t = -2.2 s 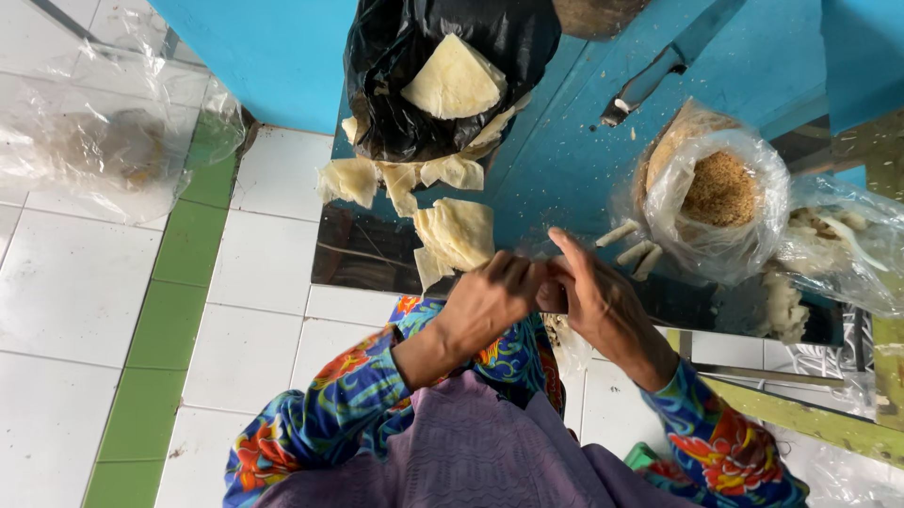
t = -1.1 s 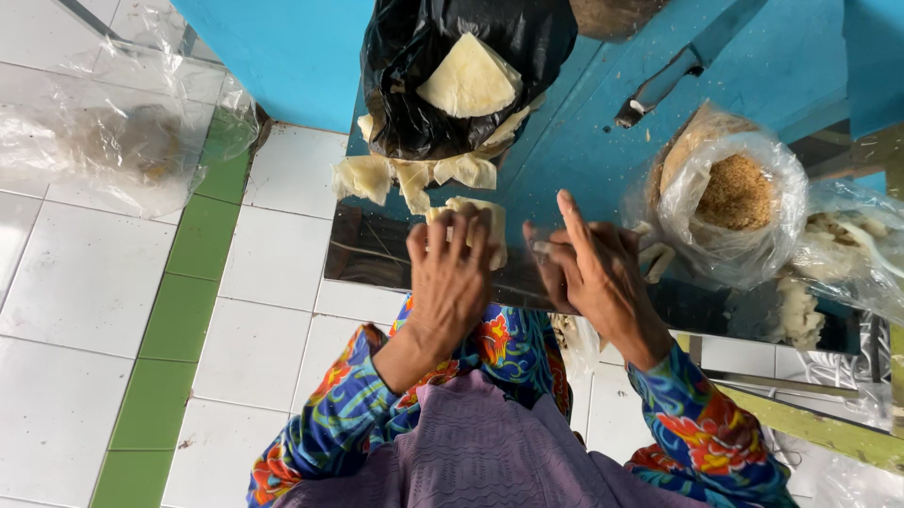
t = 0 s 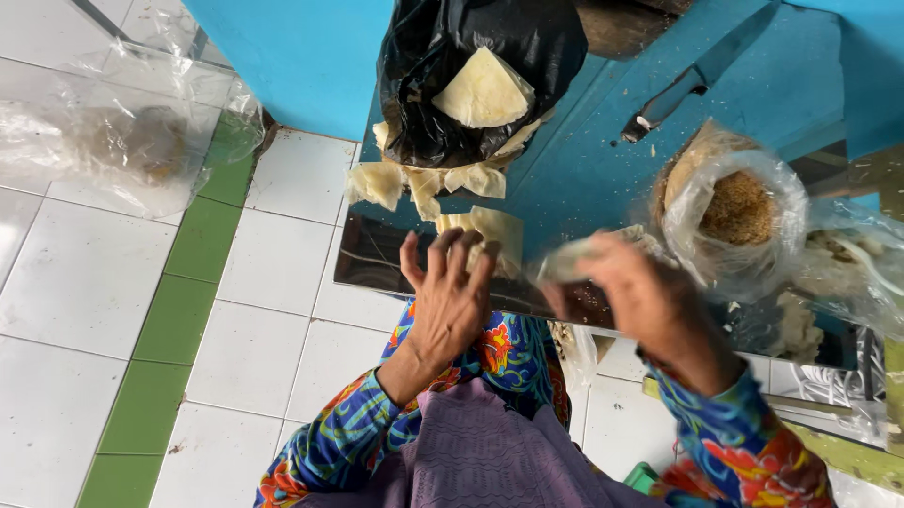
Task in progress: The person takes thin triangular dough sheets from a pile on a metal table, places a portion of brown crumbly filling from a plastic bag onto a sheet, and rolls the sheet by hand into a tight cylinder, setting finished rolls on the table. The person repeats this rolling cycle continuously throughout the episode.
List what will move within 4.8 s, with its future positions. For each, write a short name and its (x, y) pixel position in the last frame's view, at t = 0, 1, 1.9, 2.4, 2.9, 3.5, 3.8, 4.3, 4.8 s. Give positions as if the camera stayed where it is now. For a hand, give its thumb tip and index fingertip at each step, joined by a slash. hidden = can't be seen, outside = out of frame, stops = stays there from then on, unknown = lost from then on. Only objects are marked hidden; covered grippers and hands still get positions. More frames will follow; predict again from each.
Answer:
thin triangular dough sheet: (568, 261) (580, 297) (580, 297) (578, 290) (572, 288) (579, 290) (573, 280) (573, 281) hidden
left hand: (482, 281)/(497, 251) (545, 310)/(550, 292) (545, 313)/(550, 298) (538, 313)/(558, 287) (541, 326)/(564, 300) (536, 322)/(558, 298) (543, 316)/(552, 298) (549, 318)/(557, 298) (561, 291)/(567, 270)
right hand: (593, 273)/(588, 251) (753, 241)/(730, 221) (566, 291)/(568, 271) (609, 303)/(611, 258) (610, 301)/(611, 254) (603, 312)/(630, 263) (587, 306)/(605, 265) (586, 321)/(594, 269) (585, 292)/(585, 231)

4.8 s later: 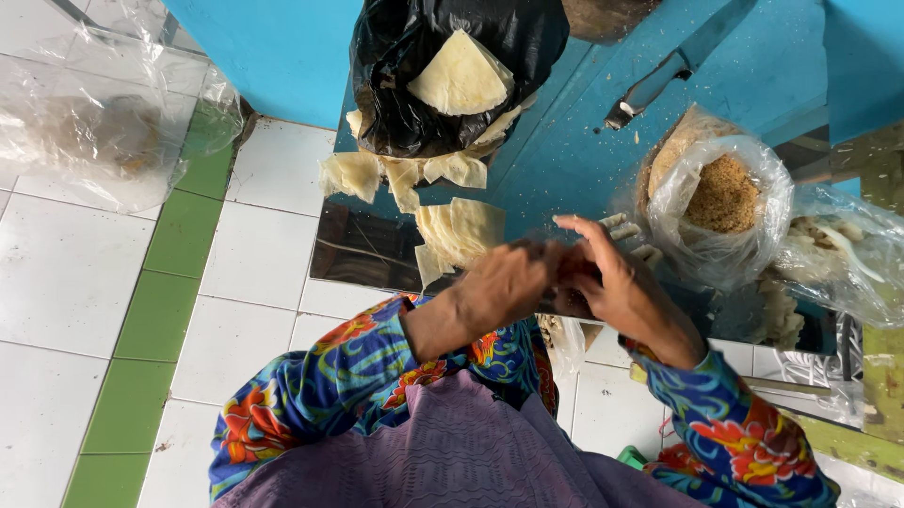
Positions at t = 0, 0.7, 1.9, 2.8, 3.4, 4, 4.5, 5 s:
thin triangular dough sheet: hidden hidden (554, 253) (549, 242) (631, 260) stops
thin triangular dough sheet: hidden hidden hidden hidden (472, 218) (544, 199) (548, 278) (548, 278)
left hand: (543, 280)/(548, 259) (543, 284)/(545, 267) (530, 289)/(534, 267) (473, 239)/(469, 206) (461, 242)/(456, 194) (463, 233)/(466, 213) (520, 311)/(532, 285) (525, 311)/(532, 294)
right hand: (566, 281)/(564, 220) (568, 272)/(563, 213) (567, 278)/(575, 229) (559, 250)/(579, 188) (494, 225)/(500, 171) (566, 199)/(579, 152) (659, 288)/(650, 252) (771, 341)/(765, 303)

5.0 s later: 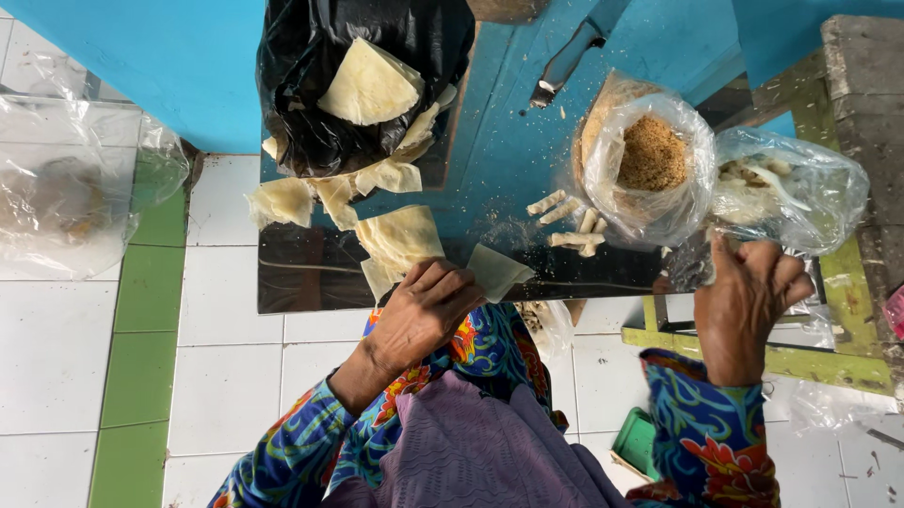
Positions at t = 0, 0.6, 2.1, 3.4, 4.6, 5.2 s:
thin triangular dough sheet: (496, 272) (496, 272) (496, 272) (478, 265) hidden (482, 263)
left hand: (476, 306)/(479, 289) (457, 313)/(477, 286) (454, 309)/(471, 289) (465, 317)/(485, 284) (485, 281)/(477, 268) (465, 278)/(470, 263)
right hand: (723, 289)/(710, 254) (529, 271)/(495, 250) (630, 163)/(642, 147) (511, 283)/(500, 250) (493, 277)/(481, 200) (488, 268)/(486, 202)

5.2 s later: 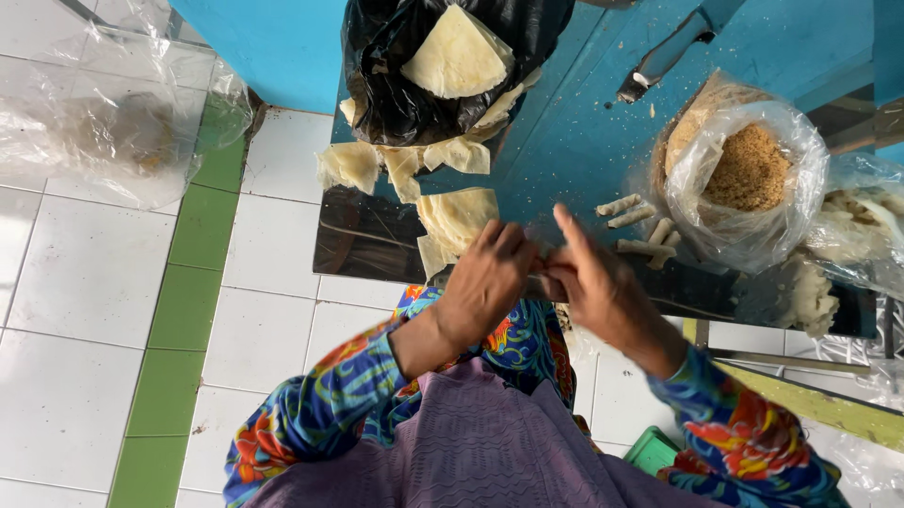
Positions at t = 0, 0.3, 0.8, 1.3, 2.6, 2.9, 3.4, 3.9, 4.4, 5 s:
thin triangular dough sheet: hidden hidden hidden hidden (470, 207) (523, 183) (558, 265) stops
left hand: (521, 272)/(530, 258) (516, 279)/(528, 248) (516, 273)/(527, 233) (521, 297)/(525, 265) (461, 232)/(450, 180) (464, 229)/(443, 177) (529, 304)/(534, 274) stops
right hand: (549, 267)/(561, 198) (548, 267)/(557, 199) (556, 270)/(556, 203) (566, 279)/(551, 255) (486, 240)/(489, 172) (541, 174)/(566, 100) (688, 285)/(685, 241) (800, 312)/(793, 269) (621, 282)/(570, 252) (591, 271)/(557, 234)

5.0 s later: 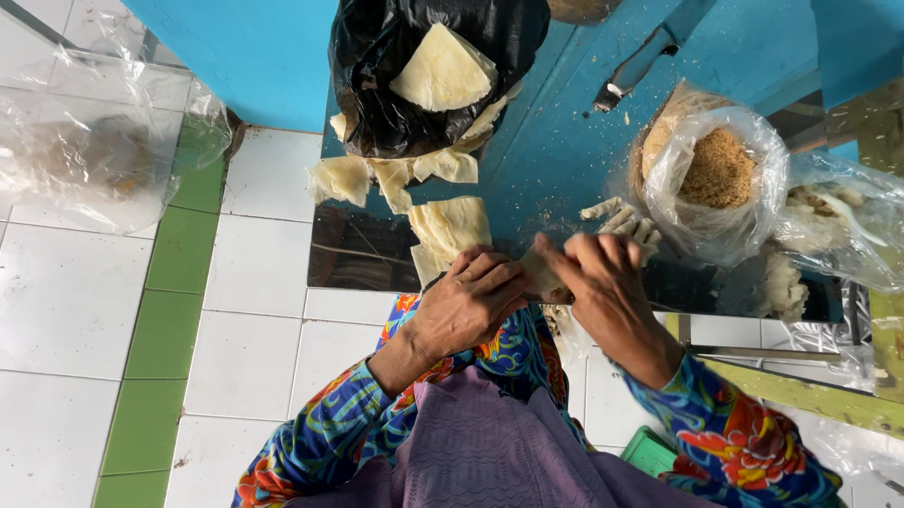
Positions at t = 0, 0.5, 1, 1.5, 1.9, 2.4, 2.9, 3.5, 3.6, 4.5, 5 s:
left hand: (524, 305)/(524, 281) (520, 299)/(521, 278) (527, 280)/(532, 262) (517, 293)/(523, 277) (516, 291)/(518, 278) (521, 290)/(524, 276) (510, 302)/(534, 269) (516, 298)/(540, 270) (516, 299)/(542, 266) (528, 300)/(536, 270) (530, 263)/(530, 251)
right hand: (576, 271)/(543, 237) (635, 291)/(589, 283) (705, 190)/(702, 156) (697, 192)/(709, 167) (542, 284)/(541, 260) (571, 290)/(565, 259) (584, 284)/(557, 249) (573, 285)/(565, 247) (570, 284)/(566, 241) (557, 272)/(569, 212) (559, 263)/(566, 181)

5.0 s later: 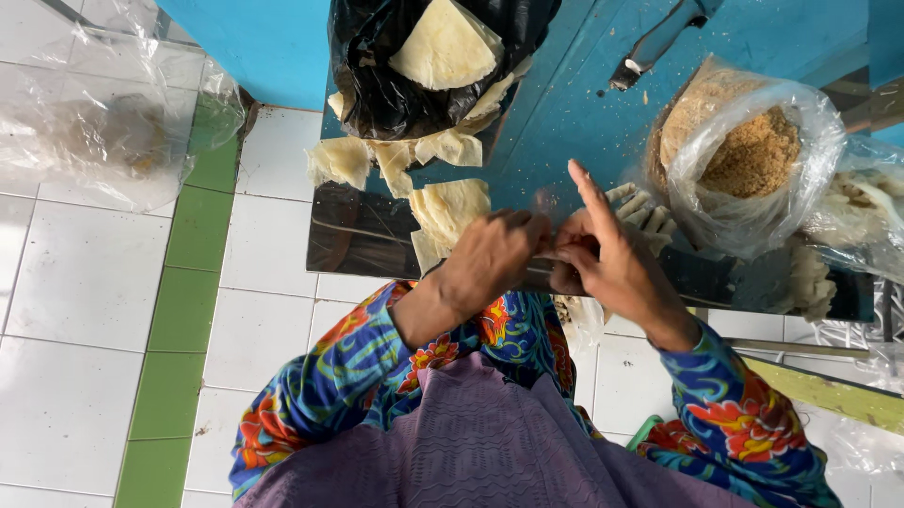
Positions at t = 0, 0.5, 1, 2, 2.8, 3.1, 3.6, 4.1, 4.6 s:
bunch of finished dough rolls: (640, 216) (640, 216) (640, 216) (659, 225) (678, 378) hidden hidden hidden hidden
thin triangular dough sheet: hidden hidden hidden hidden hidden hidden hidden (471, 206) (532, 222)
left hand: (538, 250)/(538, 238) (531, 261)/(534, 241) (540, 257)/(549, 204) (643, 245)/(652, 181) (624, 391)/(664, 354) (449, 334)/(465, 328) (453, 238)/(425, 190) (444, 221)/(441, 188) (508, 218)/(491, 173)
right hand: (568, 251)/(578, 165) (557, 251)/(581, 184) (570, 265)/(569, 203) (653, 243)/(713, 191) (735, 378)/(723, 348) (630, 303)/(637, 291) (551, 307)/(555, 286) (495, 193)/(506, 159) (561, 205)/(559, 169)

